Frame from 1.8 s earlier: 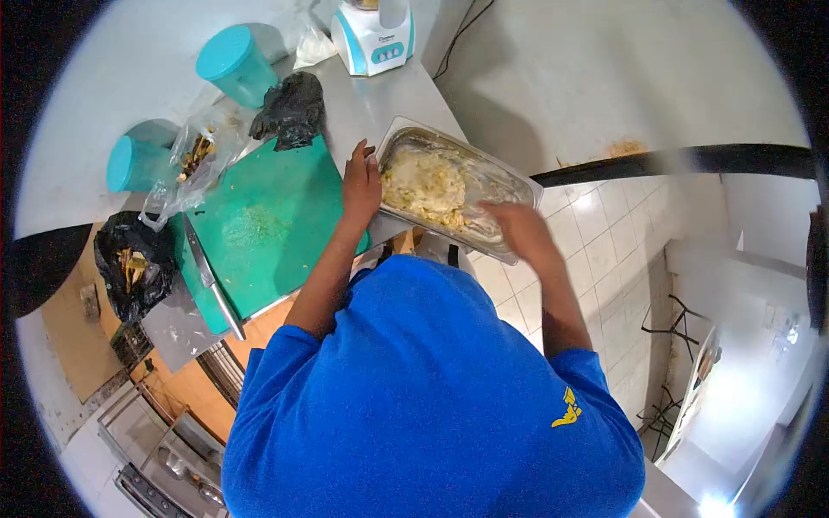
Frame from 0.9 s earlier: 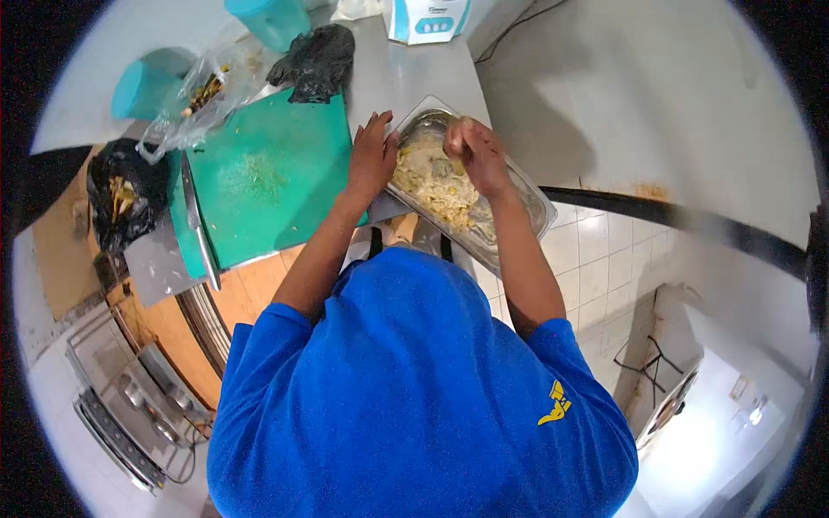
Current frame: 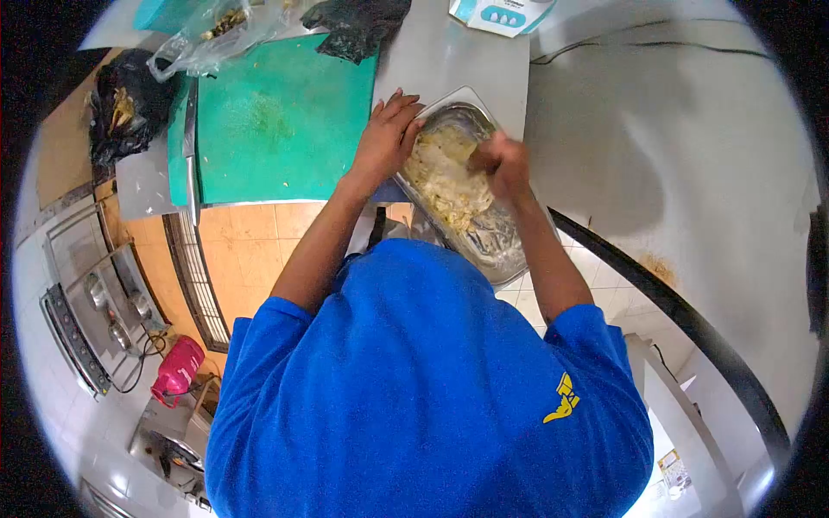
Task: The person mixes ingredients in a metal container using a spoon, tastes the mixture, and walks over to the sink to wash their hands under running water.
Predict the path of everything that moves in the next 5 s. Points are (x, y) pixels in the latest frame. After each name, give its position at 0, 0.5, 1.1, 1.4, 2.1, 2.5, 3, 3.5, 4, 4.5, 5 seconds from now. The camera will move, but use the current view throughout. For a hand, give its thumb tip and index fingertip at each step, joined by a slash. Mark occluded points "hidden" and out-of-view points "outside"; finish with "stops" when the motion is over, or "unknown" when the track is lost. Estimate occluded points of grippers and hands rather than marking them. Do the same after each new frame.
rectangular stainless steel pan: (471, 186) (468, 186) (472, 184) (474, 182) (477, 188) (483, 191) (482, 192) (484, 196) (483, 195) (488, 184) (495, 161)
large metal spoon: (471, 164) (475, 128) (488, 179) (468, 185) (523, 229) (504, 236) (518, 214) (531, 242) (516, 258) (506, 185) (474, 166)
left hand: (419, 123)/(422, 106) (421, 122)/(424, 107) (418, 120)/(419, 103) (417, 119)/(419, 103) (419, 117)/(420, 103) (420, 117)/(422, 103) (421, 118)/(424, 103) (422, 118)/(426, 101) (421, 119)/(426, 107) (416, 118)/(414, 101) (398, 152)/(389, 135)
right hand: (508, 132)/(491, 156) (522, 102)/(522, 134) (492, 149)/(502, 177) (491, 164)/(497, 191) (556, 221)/(540, 234) (510, 252)/(509, 243) (522, 226)/(522, 213) (533, 267)/(533, 250) (514, 280)/(516, 267) (508, 204)/(506, 190) (487, 180)/(481, 172)

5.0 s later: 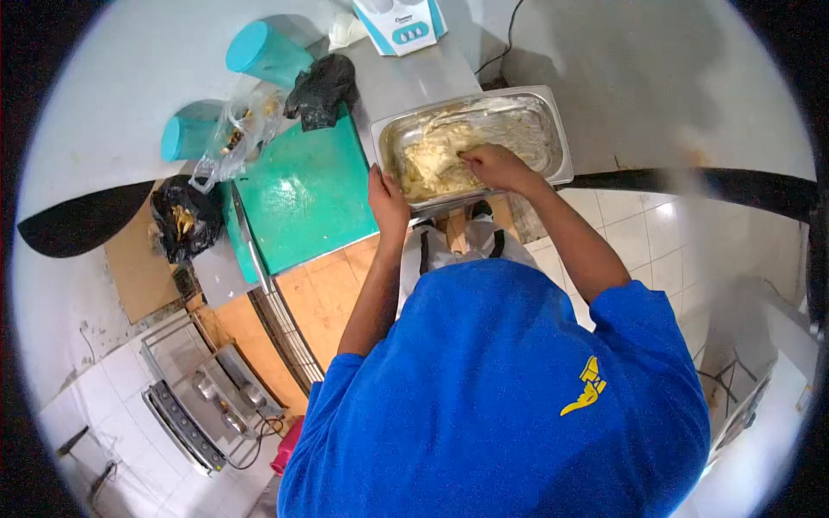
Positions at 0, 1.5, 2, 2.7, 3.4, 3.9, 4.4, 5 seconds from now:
large metal spoon: (455, 159) (483, 139) (447, 140) (493, 139) (450, 105) (503, 138) (442, 138) (497, 123)
left hand: (386, 177)/(377, 168) (381, 159)/(375, 148) stops
right hand: (470, 165)/(466, 162) (495, 147)/(487, 136) (466, 149)/(457, 139) (504, 146)/(496, 136) (476, 128)/(461, 107) (511, 149)/(503, 134) (462, 148)/(457, 140) (517, 145)/(510, 130)

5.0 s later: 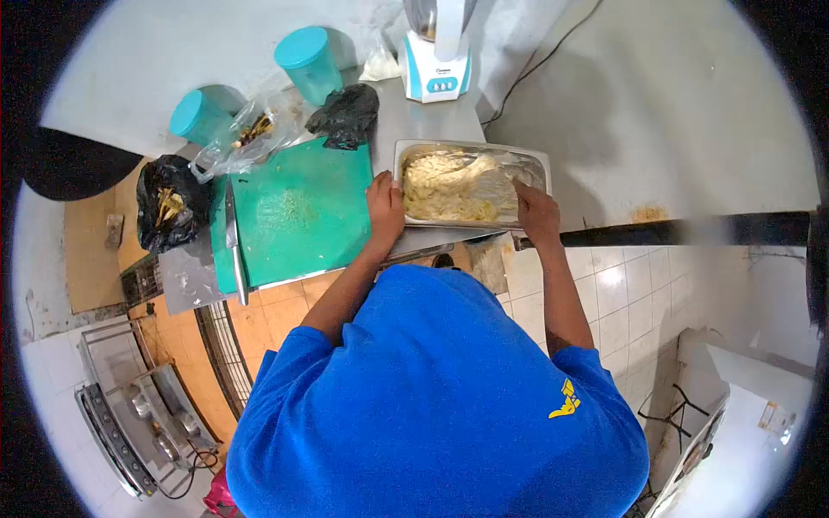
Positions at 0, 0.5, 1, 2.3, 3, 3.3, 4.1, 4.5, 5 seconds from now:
rectangular stainless steel pan: (471, 185) (473, 186) (472, 185) (477, 195) (475, 204) (475, 207) (477, 198) (478, 199) (469, 198)
large metal spoon: (505, 175) (450, 184) (488, 184) (491, 205) (491, 189) (538, 216) (470, 184) (515, 224) (465, 212)
right hand: (519, 195)/(514, 183) (465, 192)/(457, 189) (502, 201)/(491, 187) (513, 212)/(502, 208) (505, 197)/(495, 192) (548, 230)/(540, 223) (485, 201)/(474, 186) (530, 235)/(519, 227) (468, 229)/(462, 224)

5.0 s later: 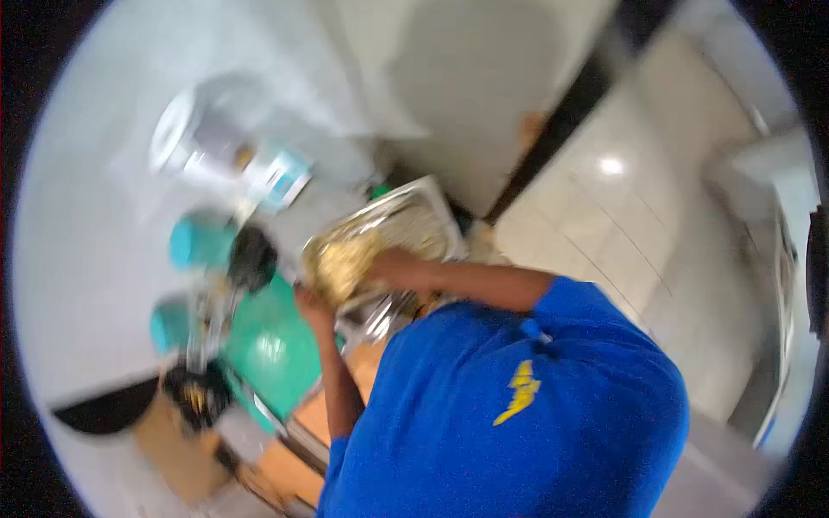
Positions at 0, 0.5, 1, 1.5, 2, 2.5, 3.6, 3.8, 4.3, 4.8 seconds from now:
rectangular stainless steel pan: (383, 242) (376, 250) (369, 250) (363, 252) (370, 249) (372, 248) (367, 252) (368, 250) (364, 252) (360, 251)
large metal spoon: (364, 273) (350, 250) (387, 232) (392, 227) (361, 239) (381, 226) (411, 243) (410, 229) (435, 235) (368, 268)
left hand: (323, 293)/(307, 283) (308, 287)/(304, 279) (316, 288)/(300, 269) (314, 286)/(300, 262) (311, 282)/(296, 262) stops
right hand: (375, 285)/(371, 282) (371, 266)/(357, 252) (401, 237)/(392, 230) (407, 238)/(397, 225) (384, 251)/(368, 237) (404, 247)/(387, 229) (429, 263)/(418, 241) (422, 245)/(414, 226) (452, 251)/(445, 235) (375, 267)/(371, 264)

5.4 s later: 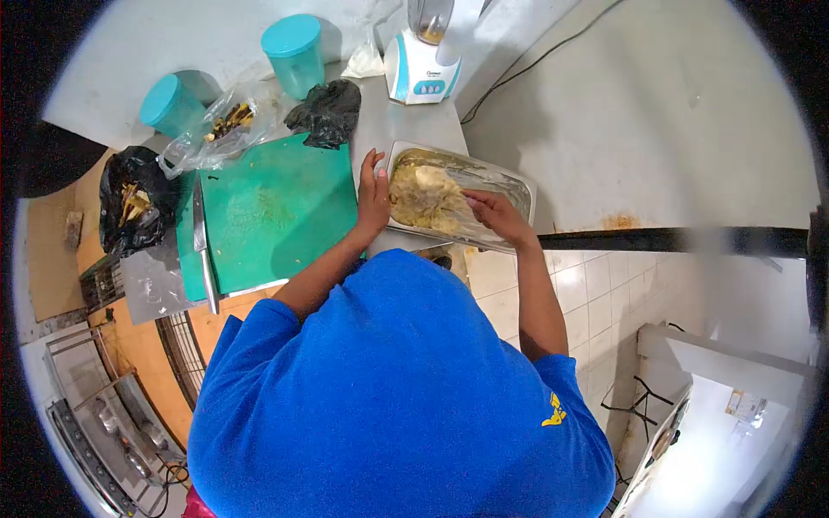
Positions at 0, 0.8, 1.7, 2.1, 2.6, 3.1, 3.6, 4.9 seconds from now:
rectangular stainless steel pan: (460, 197) (459, 196) (459, 196) (453, 195) (443, 196) (449, 195) (457, 195) (459, 192)
large metal spoon: (456, 192) (478, 193) (573, 146) (483, 203) (474, 191) (474, 199) (464, 202) (463, 201)
right hand: (469, 202)/(460, 196) (487, 219)/(480, 200) (578, 178)/(578, 164) (493, 217)/(487, 203) (487, 210)/(479, 188) (480, 222)/(471, 196) (482, 222)/(472, 201) (474, 225)/(466, 199)

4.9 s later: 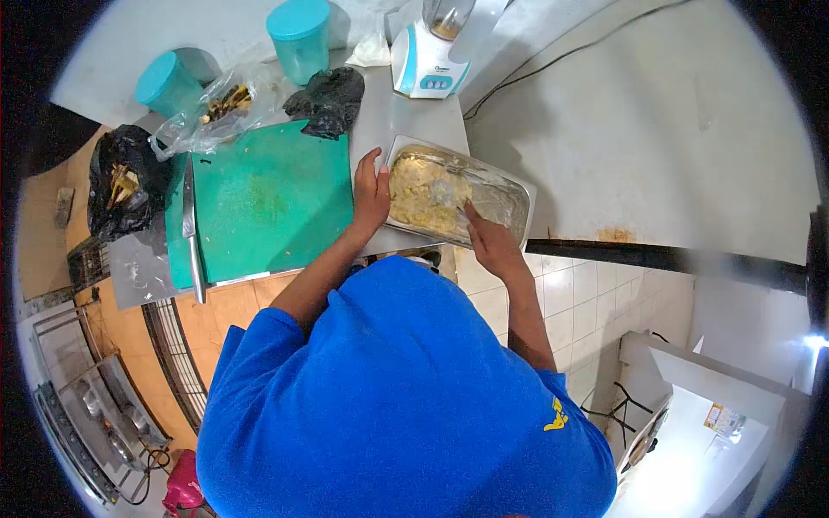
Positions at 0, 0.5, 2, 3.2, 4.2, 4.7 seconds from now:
large metal spoon: (462, 203) (469, 202) (503, 212) (497, 218) (458, 210) (450, 202)
right hand: (471, 229)/(466, 202) (471, 221)/(474, 202) (505, 230)/(503, 213) (513, 229)/(501, 219) (470, 216)/(457, 208) (459, 212)/(449, 201)

